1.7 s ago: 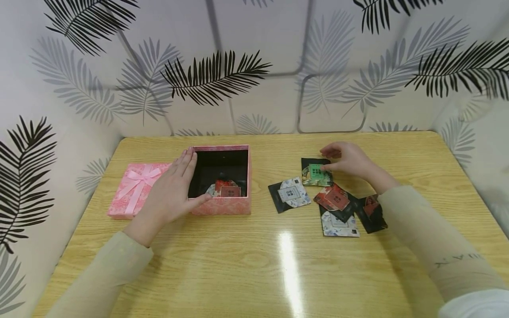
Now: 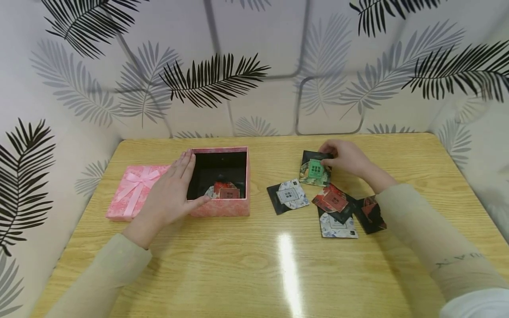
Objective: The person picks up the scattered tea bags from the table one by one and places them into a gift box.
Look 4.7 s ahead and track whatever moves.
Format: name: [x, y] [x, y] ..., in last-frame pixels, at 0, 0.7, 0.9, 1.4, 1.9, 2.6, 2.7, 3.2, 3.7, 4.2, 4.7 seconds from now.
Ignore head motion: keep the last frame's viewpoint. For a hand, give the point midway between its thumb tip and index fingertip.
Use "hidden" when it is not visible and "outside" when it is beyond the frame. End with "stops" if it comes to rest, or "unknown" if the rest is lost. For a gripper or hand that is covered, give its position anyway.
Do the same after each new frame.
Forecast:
black tea bag with green label: [316, 169] [308, 156] [303, 152] [286, 140] [263, 136] [227, 154] [224, 157] [218, 178] [218, 184] [219, 189] [222, 190]
right hand: [315, 158] [310, 146] [306, 143] [290, 130] [268, 125] [235, 140] [232, 144] [225, 163] [226, 172] stops

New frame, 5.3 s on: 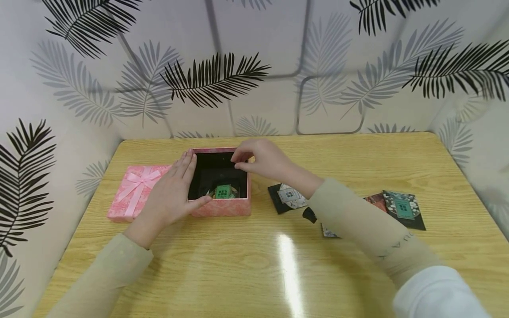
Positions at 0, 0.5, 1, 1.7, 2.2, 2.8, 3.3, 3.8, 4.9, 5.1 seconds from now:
white and black tea bag: [288, 198] [288, 198] [288, 198] [288, 198] [289, 196] [288, 194] [289, 188] [289, 179] [262, 139] [251, 138]
right hand: [238, 164] [261, 163] [279, 174] [288, 181] [288, 187] [288, 189] [289, 181] [291, 168] [267, 131] [257, 130]

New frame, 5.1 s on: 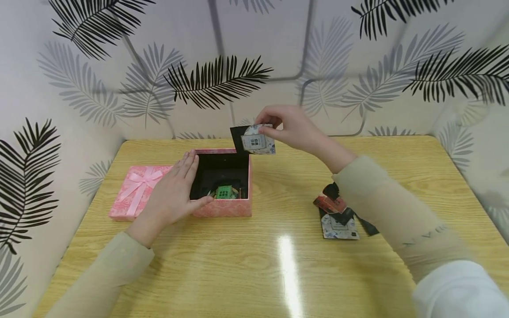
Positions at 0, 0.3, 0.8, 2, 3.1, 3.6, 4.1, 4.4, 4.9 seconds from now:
white and black tea bag: [253, 140] [235, 145] [221, 164] [220, 180] [223, 185] stops
right hand: [259, 131] [243, 136] [228, 153] [229, 168] [232, 165] [236, 163] [259, 166] [280, 172] [309, 173]

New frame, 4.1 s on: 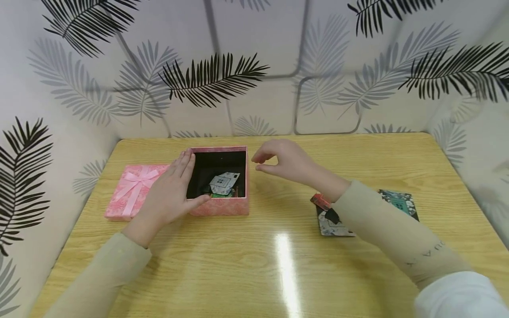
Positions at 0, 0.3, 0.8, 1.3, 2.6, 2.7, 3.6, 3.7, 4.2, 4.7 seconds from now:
red and black tea bag: [321, 202] [321, 202] [321, 202] [321, 202] [334, 201] [334, 201] [334, 196] [334, 195] [332, 188] [327, 178]
right hand: [256, 164] [277, 170] [306, 171] [323, 176] [326, 190] [326, 191] [325, 186] [326, 184] [324, 174] [318, 163]

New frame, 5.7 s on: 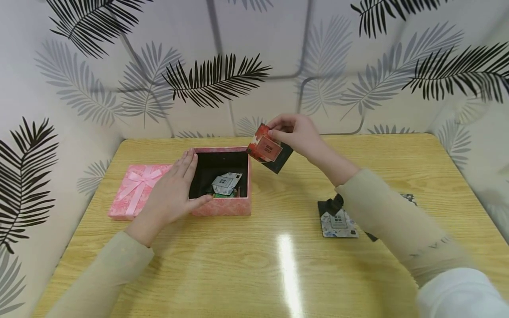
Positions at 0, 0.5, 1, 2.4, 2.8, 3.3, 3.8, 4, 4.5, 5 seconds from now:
red and black tea bag: [270, 148] [240, 150] [225, 170] [218, 186] stops
right hand: [269, 134] [243, 136] [227, 156] [222, 170] [226, 167] [247, 166] [280, 170] [291, 171] [314, 177] [324, 187]

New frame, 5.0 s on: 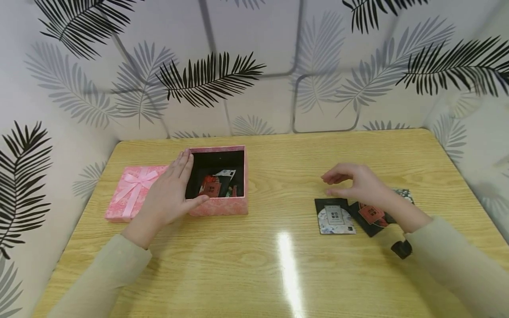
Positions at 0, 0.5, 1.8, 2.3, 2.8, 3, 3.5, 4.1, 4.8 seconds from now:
white and black tea bag: [335, 216] [335, 216] [334, 209] [326, 199] [321, 181] [316, 174] [295, 155] [260, 139] [225, 155]
right hand: [320, 184] [325, 195] [325, 201] [324, 186] [319, 168] [315, 161] [297, 143] [267, 129] [233, 140]

